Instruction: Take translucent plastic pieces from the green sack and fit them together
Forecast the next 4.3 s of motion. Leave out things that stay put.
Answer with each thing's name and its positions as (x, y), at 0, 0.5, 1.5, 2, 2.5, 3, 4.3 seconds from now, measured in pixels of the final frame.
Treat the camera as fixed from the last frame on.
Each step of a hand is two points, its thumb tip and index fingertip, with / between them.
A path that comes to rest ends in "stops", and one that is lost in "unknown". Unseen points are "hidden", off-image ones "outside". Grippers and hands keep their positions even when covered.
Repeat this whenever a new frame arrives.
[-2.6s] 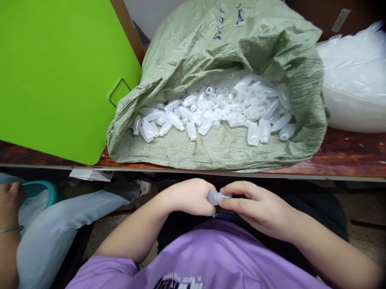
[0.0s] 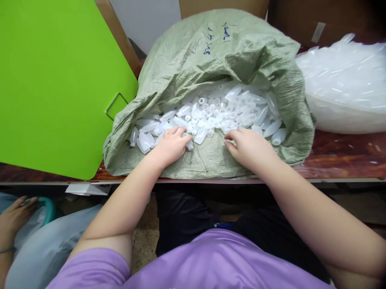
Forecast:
translucent plastic bottle: (189, 143) (190, 184) (216, 196) (222, 209) (224, 202) (226, 201) (227, 220)
small white plastic collar: hidden hidden (225, 190) (227, 196) (233, 199) (241, 199) hidden
clear plastic cap: hidden hidden hidden hidden hidden (257, 206) (242, 222)
left hand: (184, 145)/(190, 140) (200, 191)/(199, 181) (224, 198)/(221, 191) (231, 197)/(227, 204) (233, 204)/(232, 202) (239, 212)/(234, 197) (234, 200)/(225, 225)
right hand: (227, 142)/(226, 141) (212, 136)/(213, 132) (228, 194)/(230, 195) (233, 201)/(231, 204) unknown

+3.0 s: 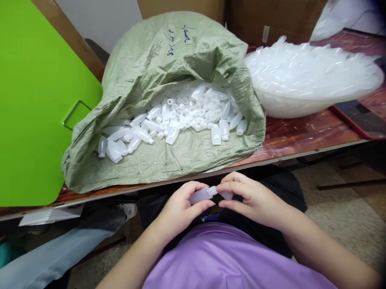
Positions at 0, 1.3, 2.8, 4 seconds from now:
translucent plastic bottle: (201, 195) (206, 212) hidden hidden
clear plastic cap: (226, 193) (217, 211) hidden hidden
left hand: (211, 203)/(208, 190) (207, 193)/(202, 218) (202, 186)/(202, 183) (130, 151)/(123, 146)
right hand: (223, 203)/(215, 195) (213, 206)/(216, 213) (216, 193)/(215, 193) (199, 132)/(198, 122)

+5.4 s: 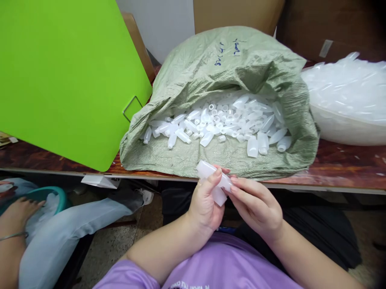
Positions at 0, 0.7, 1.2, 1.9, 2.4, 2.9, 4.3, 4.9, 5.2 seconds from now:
bunch of translucent plastic bottles: (213, 180) (221, 179) (222, 183) (220, 192) (223, 195) (222, 195) (230, 201) (221, 203) (224, 213)
clear plastic cap: (227, 184) (242, 186) (250, 191) (247, 199) (250, 202) (247, 206) hidden hidden hidden
clear plastic cap: hidden hidden hidden hidden hidden hidden (243, 136) (236, 196) (237, 218)
left hand: (219, 172)/(218, 171) (231, 173)/(229, 172) (236, 189)/(228, 179) (229, 192)/(226, 189) (237, 204)/(227, 192) (237, 204)/(227, 193) (227, 195)/(230, 189) (235, 220)/(230, 202) (237, 232)/(239, 221)
right hand: (233, 196)/(232, 189) (235, 187)/(233, 181) (246, 196)/(239, 190) (247, 206)/(240, 200) (255, 191)/(241, 210) (249, 200)/(243, 209) (243, 140)/(246, 136) (241, 206)/(231, 196) (254, 227)/(236, 223)

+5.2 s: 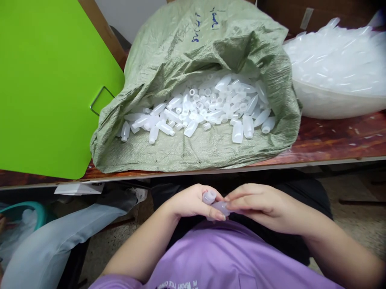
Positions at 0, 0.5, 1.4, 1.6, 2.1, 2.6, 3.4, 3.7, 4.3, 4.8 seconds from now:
bunch of translucent plastic bottles: (213, 204) (210, 209) (211, 203) (207, 200) (213, 187) (213, 189) (211, 199) (214, 209) (212, 196) (214, 195)
clear plastic cap: hidden hidden hidden hidden hidden (242, 129) (224, 196) (225, 206) (222, 196) (223, 194)
left hand: (226, 222)/(228, 210) (221, 222)/(224, 218) (222, 218)/(216, 207) (219, 215)/(215, 205) (213, 193)/(214, 187) (216, 196)/(214, 190) (216, 218)/(220, 210) (212, 230)/(220, 224) (211, 209)/(214, 206) (213, 207)/(215, 205)
right hand: (242, 215)/(224, 214) (238, 222)/(225, 224) (225, 205)/(222, 206) (224, 210)/(217, 198) (220, 195)/(217, 182) (238, 131)/(238, 126) (223, 207)/(217, 194) (225, 216)/(217, 206) (222, 205)/(217, 194) (224, 199)/(217, 194)

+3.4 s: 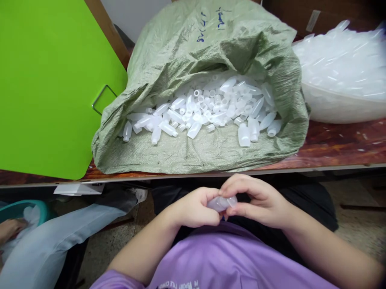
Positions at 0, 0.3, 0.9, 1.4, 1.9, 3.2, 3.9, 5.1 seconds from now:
bunch of translucent plastic bottles: (216, 204) (218, 214) (215, 200) (217, 199) hidden hidden hidden hidden
translucent plastic bottle: (244, 135) (244, 135) (244, 135) (244, 135) (244, 135) (237, 188) (215, 208) (218, 197)
clear plastic cap: (230, 201) (231, 213) (226, 200) (227, 198) hidden hidden hidden hidden
clear plastic cap: hidden hidden hidden hidden hidden (252, 164) (235, 208) (225, 195)
left hand: (221, 224)/(226, 216) (217, 237)/(225, 230) (215, 214)/(218, 211) (217, 212)/(218, 209) (220, 194)/(217, 179) (235, 190)/(244, 190) (220, 194)/(226, 222) (220, 186)/(217, 201)
right hand: (229, 213)/(223, 200) (232, 224)/(223, 212) (227, 210)/(221, 199) (228, 204)/(221, 198) (255, 136)/(248, 135) (256, 168)/(249, 155) (237, 217)/(231, 213) (229, 194)/(224, 193)

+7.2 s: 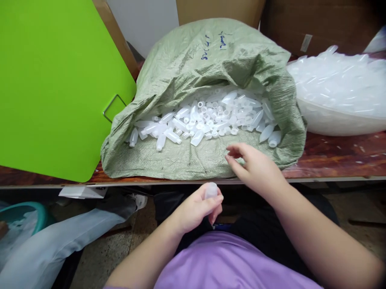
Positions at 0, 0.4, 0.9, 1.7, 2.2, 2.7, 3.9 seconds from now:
translucent plastic bottle: (210, 193) (212, 202) (200, 190) (209, 198) (212, 208) (210, 212) hidden
clear plastic cap: hidden hidden (217, 168) (222, 191) (225, 207) (223, 212) hidden
left hand: (222, 197)/(220, 200) (220, 210)/(221, 200) (207, 194)/(208, 190) (224, 215)/(218, 203) (224, 220)/(214, 215) (216, 231)/(208, 223) (199, 146)/(204, 143)
right hand: (229, 158)/(227, 152) (206, 141)/(207, 134) (212, 174)/(208, 164) (223, 199)/(219, 191) (226, 203)/(222, 206) (221, 220)/(221, 209) (214, 139)/(211, 136)

